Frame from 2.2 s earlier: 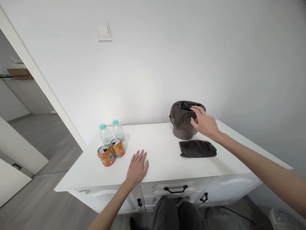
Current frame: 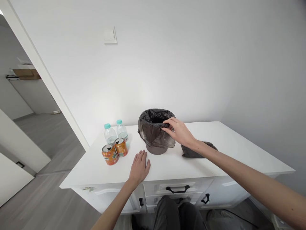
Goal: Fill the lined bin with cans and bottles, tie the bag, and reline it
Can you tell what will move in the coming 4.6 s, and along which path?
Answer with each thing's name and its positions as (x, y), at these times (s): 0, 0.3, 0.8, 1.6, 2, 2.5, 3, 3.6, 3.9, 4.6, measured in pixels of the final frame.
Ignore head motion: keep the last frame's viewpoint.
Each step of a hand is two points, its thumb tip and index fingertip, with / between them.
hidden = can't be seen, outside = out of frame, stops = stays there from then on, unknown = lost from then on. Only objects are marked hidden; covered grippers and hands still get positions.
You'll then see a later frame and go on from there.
clear bottle with teal cap: (122, 131) (122, 131) (128, 120) (144, 95) (153, 117) (147, 122) (147, 122) (147, 122) hidden hidden
clear bottle with teal cap: (110, 135) (110, 135) (110, 135) (110, 135) (110, 135) (110, 135) (115, 133) (169, 88) (173, 111) hidden
left hand: (148, 161)/(147, 153) (149, 161)/(148, 153) (128, 133)/(128, 127) (138, 86)/(137, 74) (155, 112)/(155, 104) (148, 111)/(146, 110) (112, 127)/(108, 124) (143, 84)/(138, 79) (166, 109)/(163, 105) (131, 119)/(128, 116)
right hand: (163, 127)/(161, 125) (176, 133)/(176, 127) (177, 154)/(177, 155) stops

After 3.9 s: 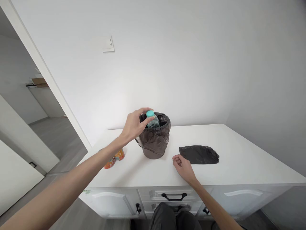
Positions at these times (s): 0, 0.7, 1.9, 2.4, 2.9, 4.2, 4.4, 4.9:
mauve plastic waste bin: (154, 137) (154, 137) (154, 137) (154, 137) (154, 137) (152, 147) (152, 155) (150, 162)
translucent black trash bag: (154, 134) (154, 134) (154, 134) (154, 134) (154, 134) (154, 139) (155, 147) (153, 149)
orange soda can: (120, 155) (120, 155) (150, 126) hidden hidden hidden hidden hidden
orange soda can: (109, 162) (109, 162) (109, 162) (107, 159) hidden (160, 129) (161, 134) (160, 137)
left hand: (154, 116)/(153, 111) (125, 124)/(123, 121) (149, 122)/(145, 109) (113, 155)/(111, 148) unknown
right hand: (174, 161)/(173, 161) (174, 161)/(173, 161) (175, 161)/(173, 161) (174, 161)/(173, 161) (174, 161)/(173, 161) (174, 162)/(173, 163) (174, 164)/(175, 165) (178, 139)/(175, 147)

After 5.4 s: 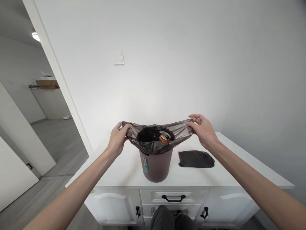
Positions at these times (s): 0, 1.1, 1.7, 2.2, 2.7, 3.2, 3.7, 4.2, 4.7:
left hand: (134, 126)/(130, 127) (139, 130)/(143, 129) (139, 112)/(140, 121) (151, 120)/(152, 126) (150, 127)/(150, 127) (158, 133)/(145, 117) (153, 134)/(158, 136) (154, 136)/(155, 138) (155, 124)/(157, 128)
right hand: (185, 123)/(189, 118) (175, 133)/(172, 130) (164, 114)/(165, 121) (152, 123)/(151, 129) (146, 138)/(143, 128) (149, 121)/(146, 129) (156, 126)/(158, 136) (169, 133)/(159, 131) (166, 130)/(156, 129)

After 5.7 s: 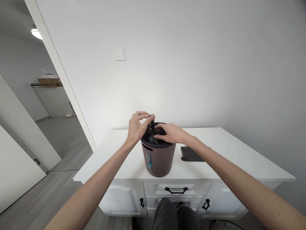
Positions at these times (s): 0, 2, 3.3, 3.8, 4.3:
mauve plastic waste bin: (159, 153) (153, 139) stops
translucent black trash bag: (156, 134) hidden hidden (186, 134) (186, 134)
left hand: (153, 116)/(153, 119) (155, 139)/(150, 134) (142, 158)/(139, 155) stops

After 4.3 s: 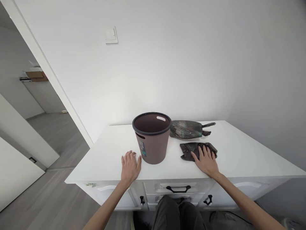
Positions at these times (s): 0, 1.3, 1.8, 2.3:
spare black trash bag: (198, 151) (182, 181) (202, 228) (176, 211)
left hand: (140, 158)/(136, 154) (150, 182)/(147, 169) (172, 216)/(171, 201) (154, 226)/(148, 213)
right hand: (193, 153)/(200, 147) (185, 182)/(179, 170) outside/(171, 206) (215, 228)/(205, 206)

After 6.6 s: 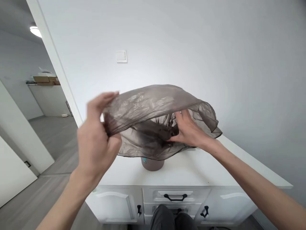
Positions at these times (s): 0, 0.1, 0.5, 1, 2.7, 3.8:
mauve plastic waste bin: (153, 161) (153, 161) (153, 161) (153, 161) (147, 163) (150, 161)
spare black trash bag: (160, 123) (162, 128) (162, 139) (157, 128) (149, 147) (150, 149)
right hand: (166, 138)/(166, 109) (167, 142)/(163, 111) (165, 143)/(156, 126) (161, 122)/(154, 120) (161, 138)/(156, 131) (176, 145)/(175, 148)

